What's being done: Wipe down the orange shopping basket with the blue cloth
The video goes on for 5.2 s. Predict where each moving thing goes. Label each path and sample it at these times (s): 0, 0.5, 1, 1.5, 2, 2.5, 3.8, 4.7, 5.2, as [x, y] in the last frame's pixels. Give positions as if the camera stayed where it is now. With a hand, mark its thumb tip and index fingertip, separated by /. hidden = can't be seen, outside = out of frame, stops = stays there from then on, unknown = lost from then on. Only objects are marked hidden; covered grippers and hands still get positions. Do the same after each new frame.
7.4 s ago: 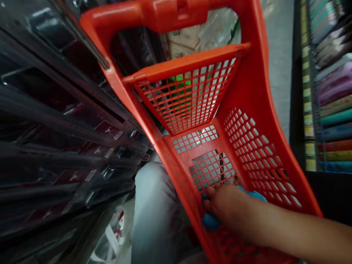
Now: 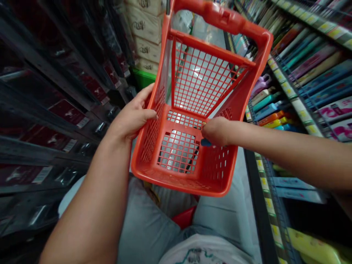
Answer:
orange shopping basket cart: [190, 117] [190, 116] [188, 113] [192, 111] [187, 109] [187, 108] [201, 103] [206, 101] [211, 101]
blue cloth: [207, 142] [208, 154] [217, 150] [223, 130] [219, 134] [222, 125] [241, 108] [234, 105] [225, 120]
left hand: [161, 116]/[164, 83] [162, 111]/[168, 84] [159, 102]/[158, 89] [153, 105]/[149, 90] [211, 176]/[202, 150] [191, 171]/[196, 166] [199, 149]/[191, 140] [204, 140]/[196, 127] [209, 139]/[200, 126]
right hand: [211, 147]/[209, 146] [207, 154]/[206, 153] [227, 142]/[225, 147] [227, 137]/[220, 138] [211, 139]/[208, 141] [229, 127]/[220, 126] [233, 118]/[253, 98] [225, 118]/[237, 103] unknown

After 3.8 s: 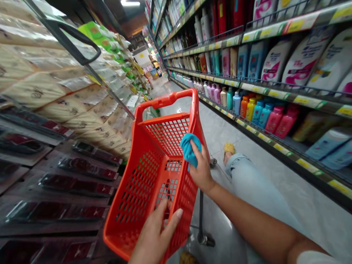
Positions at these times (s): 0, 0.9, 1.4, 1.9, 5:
orange shopping basket cart: [159, 172] [164, 165] stops
blue cloth: [190, 148] [190, 144] [198, 154] [205, 163] [205, 170]
left hand: [176, 214]/[173, 205] [177, 201]/[173, 188] [180, 197]/[175, 184] [180, 197]/[176, 184] [182, 226]/[178, 219]

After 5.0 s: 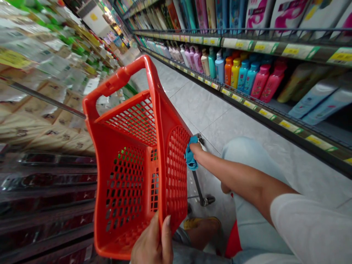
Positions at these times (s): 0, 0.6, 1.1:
orange shopping basket cart: [140, 161] [140, 160] [144, 143]
blue cloth: [191, 153] [189, 127] [192, 112]
left hand: [166, 221]/[163, 214] [161, 236]/[165, 220] [142, 183]/[142, 168]
right hand: [189, 139]/[188, 137] [186, 122]/[187, 117] [190, 105]/[193, 98]

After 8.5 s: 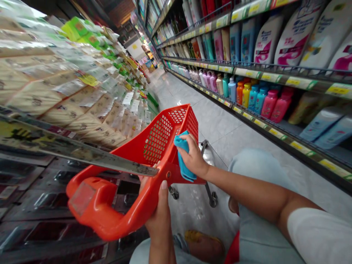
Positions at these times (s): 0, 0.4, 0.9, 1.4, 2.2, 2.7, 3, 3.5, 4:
orange shopping basket cart: [149, 158] [159, 146] [159, 143] [156, 144] [153, 140] [152, 143] [150, 146] [151, 145] [149, 148]
blue cloth: [184, 155] [175, 161] [183, 167] [191, 164] [205, 159] [190, 135] [191, 135] [185, 154] [185, 179]
left hand: [164, 184]/[151, 171] [148, 174]/[141, 165] [132, 167]/[130, 160] [121, 173]/[124, 166] [161, 141]/[156, 147] [162, 143]/[158, 149] stops
right hand: [178, 146]/[178, 141] [177, 163]/[173, 155] [186, 172]/[183, 164] unknown

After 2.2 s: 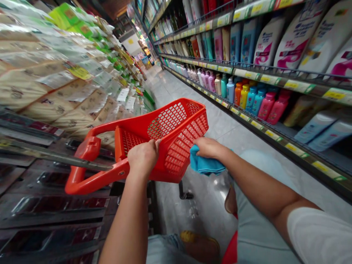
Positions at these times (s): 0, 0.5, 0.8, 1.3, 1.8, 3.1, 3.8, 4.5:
orange shopping basket cart: [151, 141] [150, 144] [148, 147] [149, 146] [146, 150] [148, 153] [141, 162] [149, 149]
blue cloth: [205, 161] [190, 136] [191, 136] [184, 156] [184, 182] [194, 156] [214, 128] [221, 125]
left hand: [159, 142]/[154, 148] [161, 145]/[156, 151] [163, 146]/[158, 152] [162, 146]/[157, 153] [162, 146]/[158, 153] [183, 131]/[177, 140] [185, 141]/[180, 147] [182, 143]/[177, 152]
right hand: [195, 152]/[194, 148] [186, 135]/[187, 124] [186, 137]/[190, 125] [186, 154]/[185, 146] [185, 173]/[185, 163] [195, 147]/[198, 140] [213, 124]/[214, 119] [218, 121]/[218, 117]

